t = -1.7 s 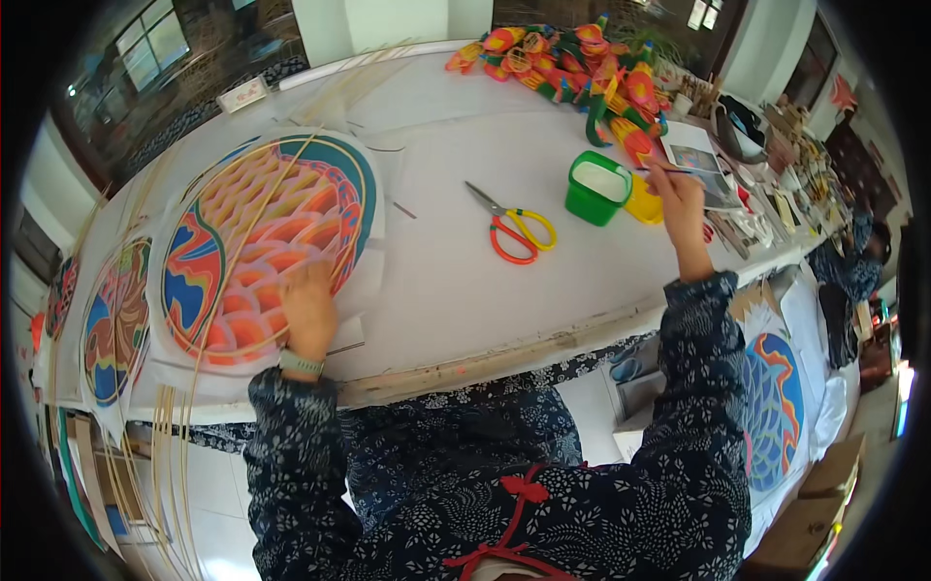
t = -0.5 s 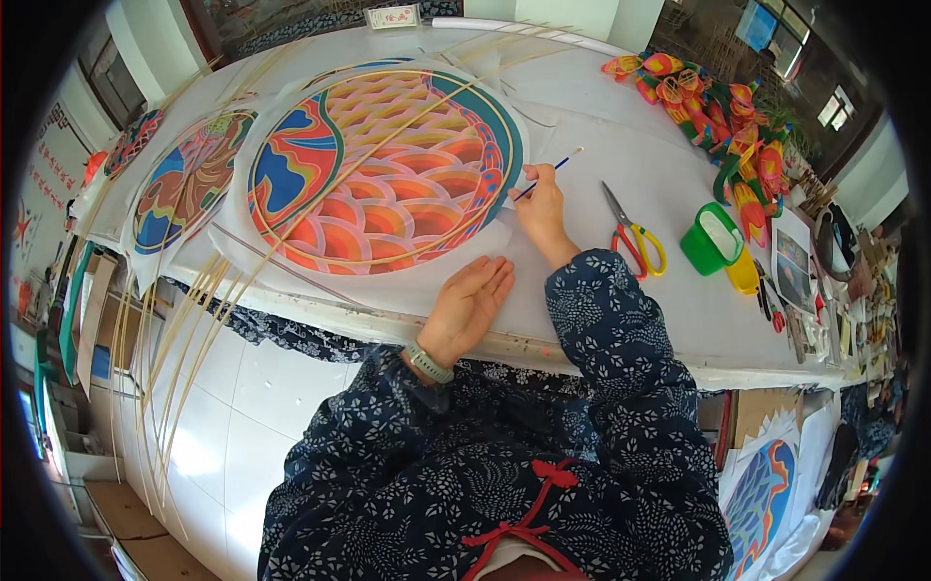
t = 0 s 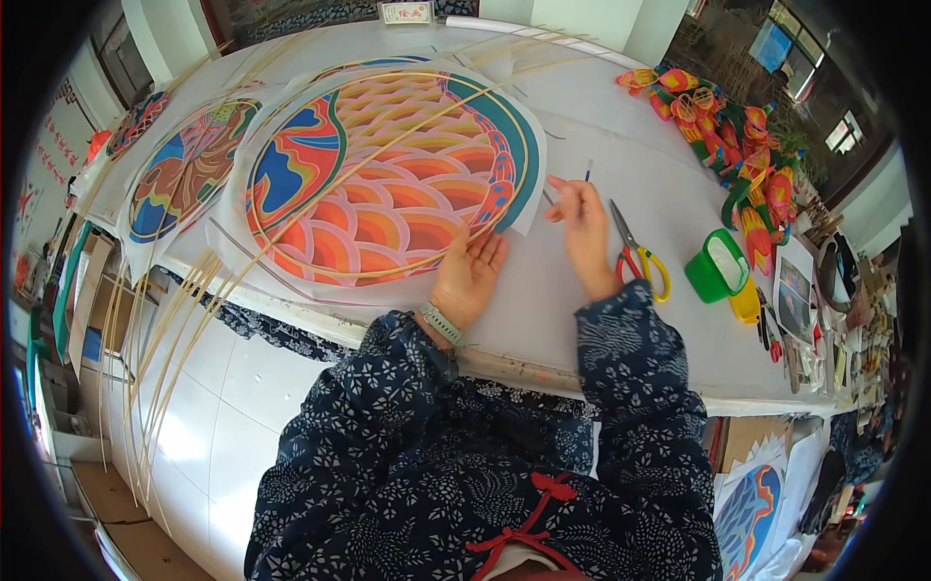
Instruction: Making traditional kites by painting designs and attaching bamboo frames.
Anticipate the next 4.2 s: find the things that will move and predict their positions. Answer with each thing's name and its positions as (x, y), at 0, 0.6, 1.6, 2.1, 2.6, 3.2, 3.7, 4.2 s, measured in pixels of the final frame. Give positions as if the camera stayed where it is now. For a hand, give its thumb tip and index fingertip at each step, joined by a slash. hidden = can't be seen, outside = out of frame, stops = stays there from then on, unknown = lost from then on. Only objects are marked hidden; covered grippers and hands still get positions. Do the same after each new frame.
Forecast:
thin blue paintbrush: (586, 177) (564, 230) stops
right hand: (557, 193)/(561, 191) (555, 224)/(545, 219) (555, 223)/(543, 219) (547, 235)/(535, 229) (556, 237)/(543, 228) (555, 231)/(543, 224) stops

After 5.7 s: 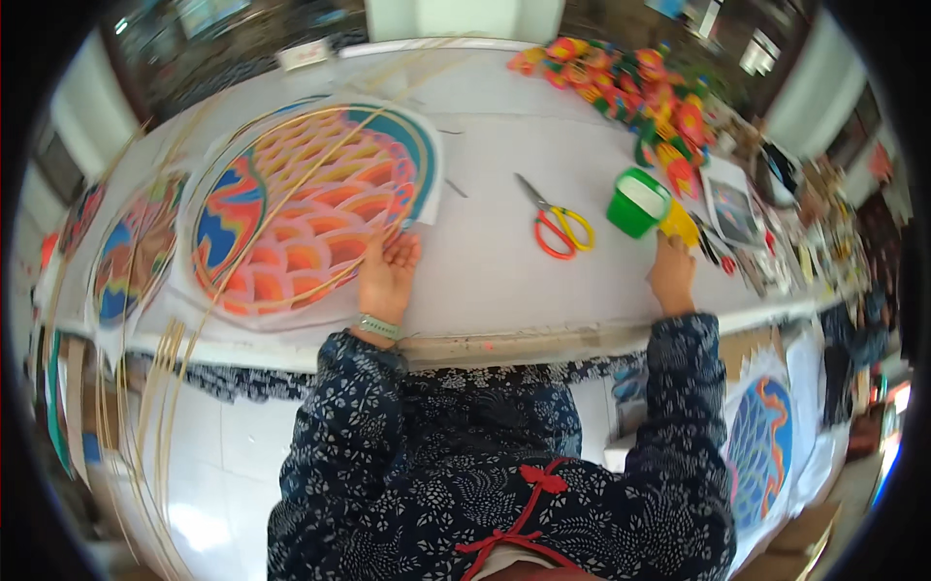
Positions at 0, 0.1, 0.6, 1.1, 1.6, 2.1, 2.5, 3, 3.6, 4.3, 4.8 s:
left hand: (375, 229)/(390, 228) (377, 227)/(389, 232) (386, 225)/(395, 237) (387, 228)/(394, 245) (412, 227)/(408, 224) (401, 232)/(398, 225) (399, 245)/(396, 237) (389, 249)/(386, 243) (380, 250)/(377, 243) stops
right hand: (667, 256)/(663, 233) (627, 236)/(624, 218) (414, 215)/(411, 210) (412, 216)/(411, 211) (404, 216)/(403, 215) (405, 222)/(403, 222) (438, 199)/(443, 202) (401, 243)/(395, 235) (394, 242)/(389, 235) (389, 238)/(386, 231) (390, 233)/(384, 227)

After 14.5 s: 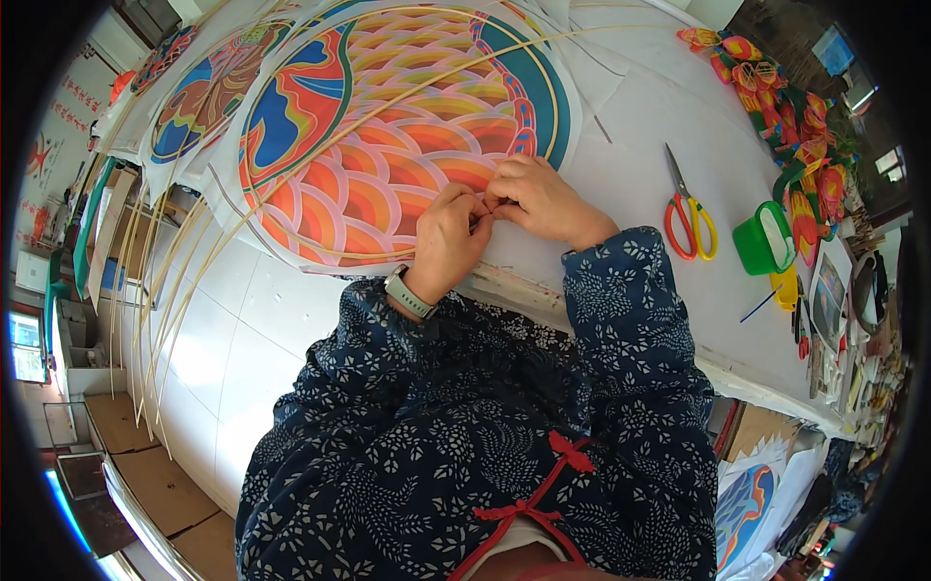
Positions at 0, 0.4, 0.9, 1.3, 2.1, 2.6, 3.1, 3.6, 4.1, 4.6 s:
round fish-scale kite panel with bamboo frame: (403, 134) (403, 132) (401, 134) (401, 133) (406, 130) (413, 127) (453, 132) (468, 138) (419, 127) (388, 129)
left hand: (487, 219)/(482, 215) (481, 220)/(480, 214) (476, 219)/(475, 201) (477, 221)/(476, 203) (494, 215)/(488, 212) (495, 202)/(484, 199) (516, 188)/(501, 181) (513, 183)/(504, 177) (420, 229)/(409, 196) (231, 268)/(228, 263)
right hand: (500, 214)/(499, 204) (509, 208)/(505, 200) (498, 216)/(494, 207) (504, 211)/(501, 202) (510, 192)/(507, 187) (549, 148)/(552, 146) (560, 159)/(539, 169) (549, 182)/(532, 165) (548, 162)/(539, 160) (561, 148)/(552, 148)

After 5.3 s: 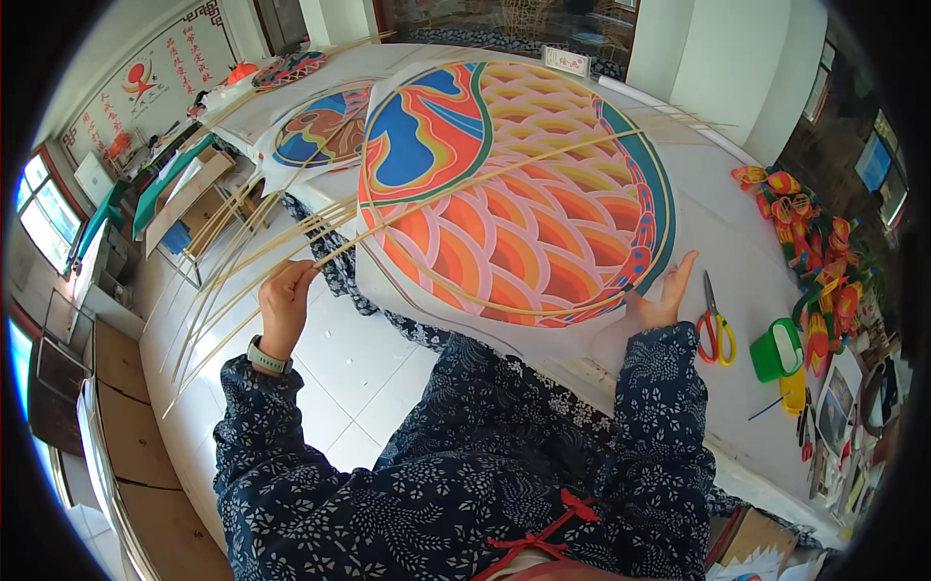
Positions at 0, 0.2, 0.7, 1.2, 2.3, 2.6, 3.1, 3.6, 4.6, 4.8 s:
round fish-scale kite panel with bamboo frame: (512, 192) (503, 182) (514, 178) (532, 201) (529, 198) (532, 197) (534, 200) (530, 197) (540, 194) hidden
thin blue paintbrush: (765, 408) (765, 408) (765, 408) hidden (500, 79) (491, 82) (485, 87) (461, 85) (508, 157) (493, 165)
left hand: (312, 270)/(311, 266) (304, 277)/(303, 273) (320, 292)/(323, 291) (345, 296)/(349, 295) (392, 332)/(405, 337) (400, 332)/(417, 338) (401, 334)/(418, 339) (400, 330)/(419, 330) (399, 328)/(415, 330) unknown
right hand: (684, 266)/(664, 243) (688, 246)/(651, 229) (714, 308)/(726, 295) (771, 361)/(789, 351) (459, 64)/(457, 74) (455, 69)/(458, 79) (450, 77)/(455, 87) (442, 86)/(454, 90) (459, 106)/(449, 98) (455, 117)/(446, 108)

